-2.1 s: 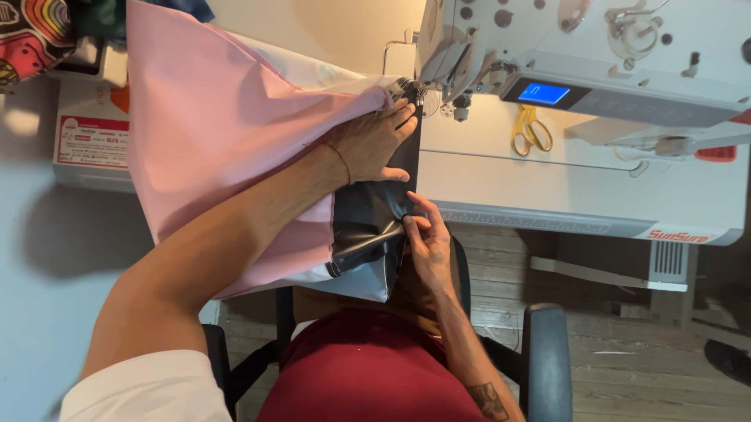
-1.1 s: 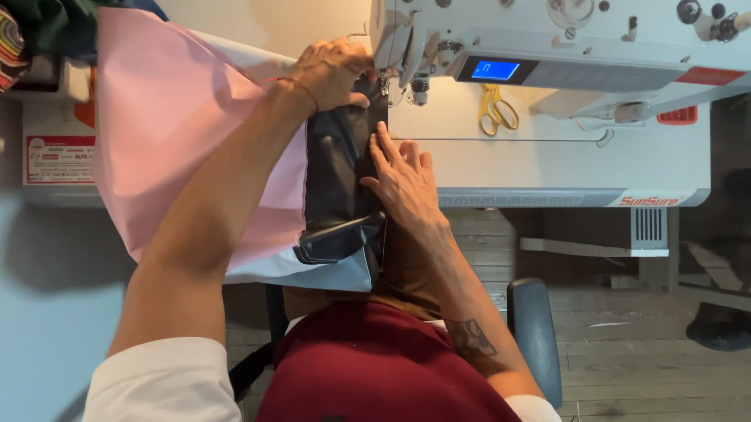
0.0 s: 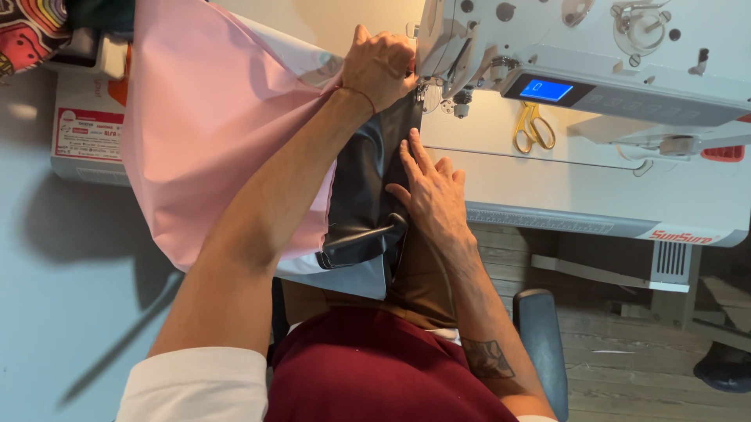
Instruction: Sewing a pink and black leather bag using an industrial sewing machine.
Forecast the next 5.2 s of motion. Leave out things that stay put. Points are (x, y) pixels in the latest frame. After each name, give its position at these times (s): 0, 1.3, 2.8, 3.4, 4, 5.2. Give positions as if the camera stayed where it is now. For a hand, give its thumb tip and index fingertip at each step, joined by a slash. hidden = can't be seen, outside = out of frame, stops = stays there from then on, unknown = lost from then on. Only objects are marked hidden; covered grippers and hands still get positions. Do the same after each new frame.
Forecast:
pink and black leather bag: (268, 147) (270, 138) (272, 153) (275, 164) (263, 151) (273, 134)
left hand: (418, 72)/(404, 69) (409, 76)/(403, 60) (408, 75)/(406, 59) (419, 72)/(413, 60) (410, 61)/(403, 58) (400, 63)/(395, 58)
right hand: (391, 191)/(407, 143) (395, 190)/(405, 146) (393, 190)/(394, 148) (399, 192)/(399, 150) (391, 189)/(393, 154) (393, 185)/(399, 151)

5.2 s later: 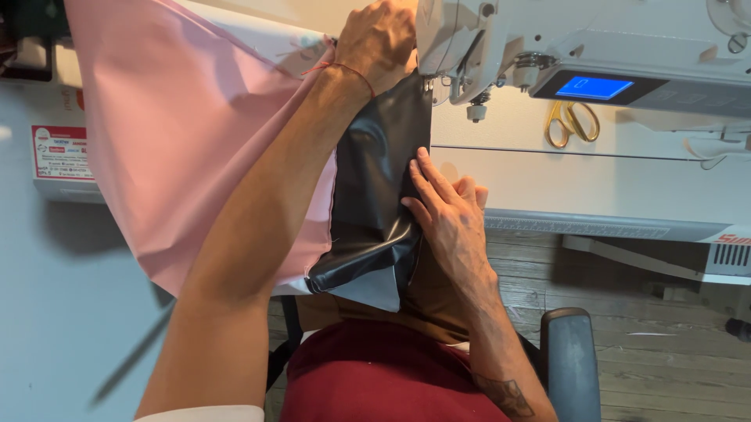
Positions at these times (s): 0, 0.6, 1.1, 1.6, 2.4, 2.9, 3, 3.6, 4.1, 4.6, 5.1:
pink and black leather bag: (258, 147) (255, 148) (254, 150) (246, 145) (241, 185) (259, 180) (263, 174) (268, 161) (268, 159) (269, 159) (264, 166)
left hand: (414, 47)/(407, 41) (414, 32)/(411, 34) (418, 41)/(405, 42) (423, 64)/(416, 25) (400, 74)/(395, 57) (373, 83)/(367, 86) (374, 84)/(368, 85) (374, 73)/(365, 75) (375, 71)/(365, 77) (380, 82)/(366, 93) (376, 77)/(377, 73)
right hand: (406, 204)/(413, 164) (407, 204)/(413, 165) (406, 203)/(413, 162) (410, 205)/(418, 165) (486, 94)/(491, 85) (432, 86)/(431, 82) (435, 88)/(433, 84) (437, 99)/(437, 92) (437, 99)/(433, 92) (437, 98)/(437, 92) (436, 99)/(440, 92)

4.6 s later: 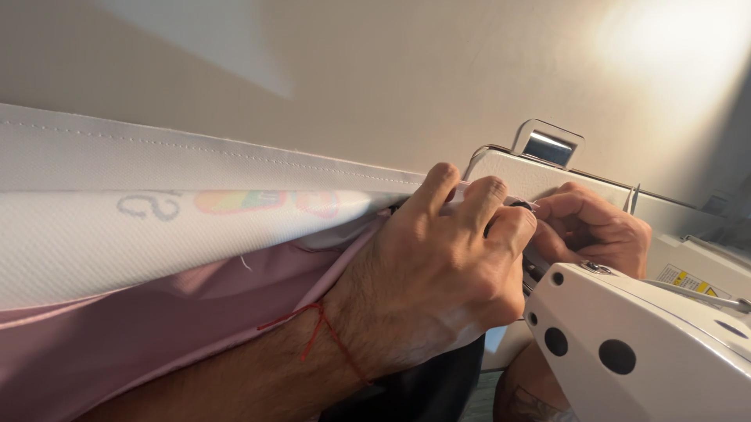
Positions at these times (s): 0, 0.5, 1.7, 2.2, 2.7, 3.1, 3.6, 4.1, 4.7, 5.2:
pink and black leather bag: (223, 270) (212, 290) (151, 343) (173, 396) (173, 398) (168, 415) (172, 399) outside outside outside
left hand: (500, 241)/(465, 248) (504, 243)/(504, 230) (525, 323)/(561, 261) (540, 346)/(587, 301) (535, 351)/(583, 302) (531, 363)/(590, 319) (513, 345)/(575, 307) (505, 338)/(567, 299) (488, 353)/(541, 323) (487, 349)/(543, 304)

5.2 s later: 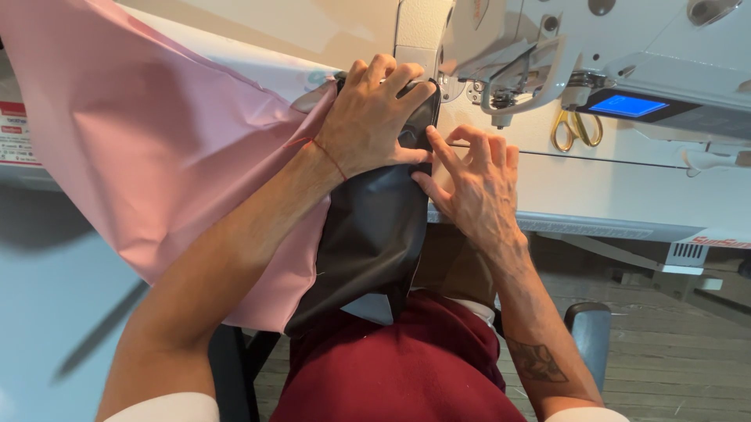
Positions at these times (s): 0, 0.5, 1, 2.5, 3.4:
pink and black leather bag: (229, 158) (227, 154) (234, 154) (255, 142) (235, 155)
left hand: (425, 153)/(425, 86) (428, 150)/(430, 69) (425, 126)/(428, 70) (431, 79)/(423, 69) (419, 117)/(423, 88)
right hand: (417, 180)/(430, 133) (414, 170)/(431, 121) (415, 168)/(434, 120) (420, 163)/(440, 116) (414, 171)/(429, 124)

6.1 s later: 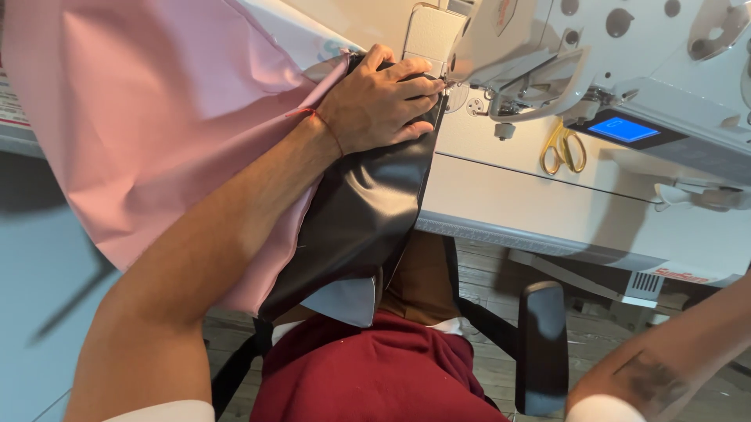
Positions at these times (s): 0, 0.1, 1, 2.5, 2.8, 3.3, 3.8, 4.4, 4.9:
pink and black leather bag: (223, 152) (220, 151) (232, 140) (237, 146) (236, 150) (237, 150) (227, 165) (235, 146) (232, 139)

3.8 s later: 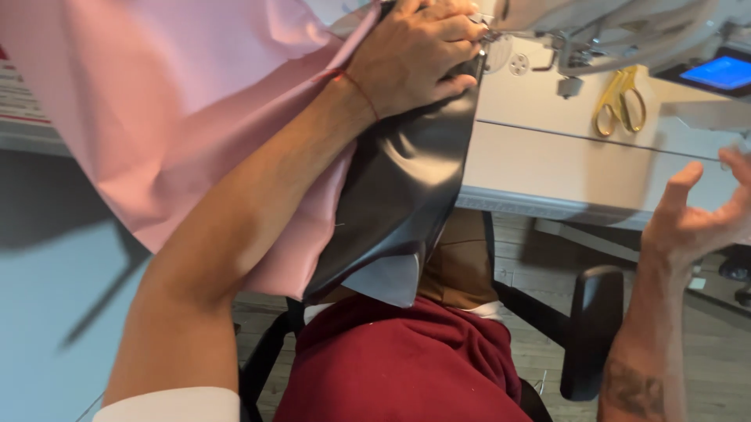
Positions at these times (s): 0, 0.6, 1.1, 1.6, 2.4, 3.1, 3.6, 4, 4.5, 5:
pink and black leather bag: (252, 135) (260, 113) (257, 105) (256, 103) (233, 148) (244, 152) (241, 146) (251, 158) (231, 144) (226, 156)
left hand: (467, 86)/(472, 50) (478, 102)/(475, 49) (480, 100)/(480, 48) (477, 98)/(479, 49) (418, 88)/(416, 32) (418, 85)/outside (417, 82)/(414, 7) (408, 90)/(406, 16) (396, 94)/(394, 0) (396, 60)/outside
right hand: (681, 176)/(706, 159) (530, 71)/(570, 61) (637, 112)/(650, 97) (568, 62)/(580, 68) (667, 142)/(692, 125) unknown

